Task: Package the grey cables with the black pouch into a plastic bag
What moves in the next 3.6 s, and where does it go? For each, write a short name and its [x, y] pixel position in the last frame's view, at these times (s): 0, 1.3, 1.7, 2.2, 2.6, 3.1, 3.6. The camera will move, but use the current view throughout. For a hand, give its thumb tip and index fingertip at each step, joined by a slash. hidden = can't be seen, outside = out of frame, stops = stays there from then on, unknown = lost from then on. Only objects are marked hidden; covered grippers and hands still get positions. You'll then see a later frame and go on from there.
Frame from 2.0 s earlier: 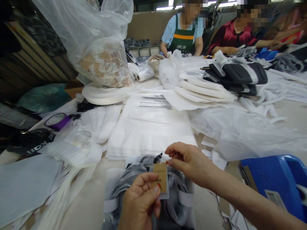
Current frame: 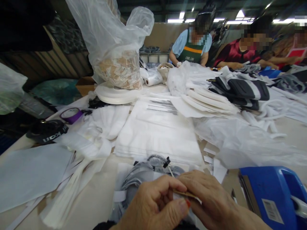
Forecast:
black pouch with coiled grey straps: [144, 192] [154, 201] [159, 204] [152, 204] [152, 201] [155, 200] [152, 206]
left hand: [185, 195]/[187, 193] [174, 159]/[167, 162] [167, 156]/[167, 161] [155, 172]/[157, 158] [160, 163]/[161, 159] [162, 160]/[162, 160] [164, 160]/[164, 161]
right hand: [184, 194]/[172, 191] [183, 168]/[183, 163] [173, 143]/[177, 151] [157, 150]/[157, 146] [146, 142]/[151, 141] [155, 138]/[159, 136] [157, 136]/[161, 134]

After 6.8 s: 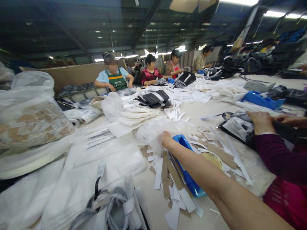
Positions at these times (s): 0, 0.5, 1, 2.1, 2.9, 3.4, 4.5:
black pouch with coiled grey straps: [110, 214] [110, 214] [110, 214] outside outside outside outside
small translucent plastic bag: hidden [161, 144] [154, 199] outside outside outside outside

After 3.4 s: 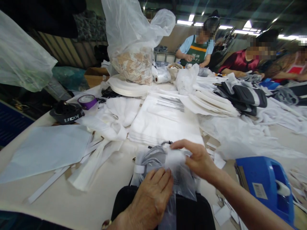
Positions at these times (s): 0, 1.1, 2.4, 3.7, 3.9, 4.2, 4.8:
black pouch with coiled grey straps: [166, 195] [169, 209] [177, 210] [179, 201] [182, 202] [199, 206] [182, 189]
small translucent plastic bag: [173, 176] [173, 179] [180, 179] [187, 183] [183, 180] [201, 186] [177, 171]
left hand: [171, 189]/[177, 178] [145, 153]/[141, 155] [159, 177]/[165, 162] [193, 154]/[188, 146] [198, 162]/[194, 150] [213, 168]/[212, 153] [210, 205]/[203, 193]
right hand: [174, 150]/[170, 148] [211, 188]/[207, 176] [203, 178]/[201, 168] [205, 199]/[199, 184] [204, 199]/[199, 183] [211, 208]/[200, 193] [202, 216]/[196, 199]

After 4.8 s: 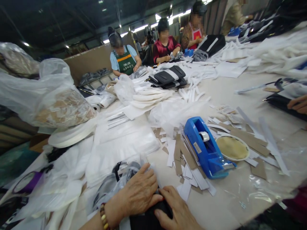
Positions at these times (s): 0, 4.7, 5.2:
black pouch with coiled grey straps: [134, 204] hidden [131, 177]

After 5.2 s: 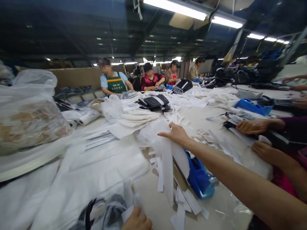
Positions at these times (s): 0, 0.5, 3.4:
black pouch with coiled grey straps: [110, 216] [112, 220] outside
white foam strip: [166, 163] [175, 153] outside
white foam strip: [179, 157] [179, 154] [198, 210]
right hand: [159, 134]/[168, 129] [163, 122]/[166, 124] outside

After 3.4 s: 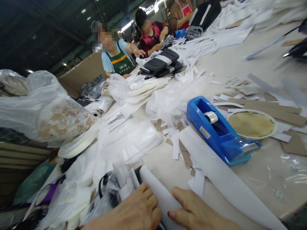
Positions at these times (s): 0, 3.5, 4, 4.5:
black pouch with coiled grey straps: [122, 201] outside [137, 229] [139, 213]
white foam strip: [161, 195] [174, 195] [176, 204] [177, 208]
left hand: [154, 227]/[157, 222] [106, 205]/[107, 190] [107, 203]/[106, 190] outside/[173, 227]
right hand: [170, 212]/[169, 212] outside outside outside

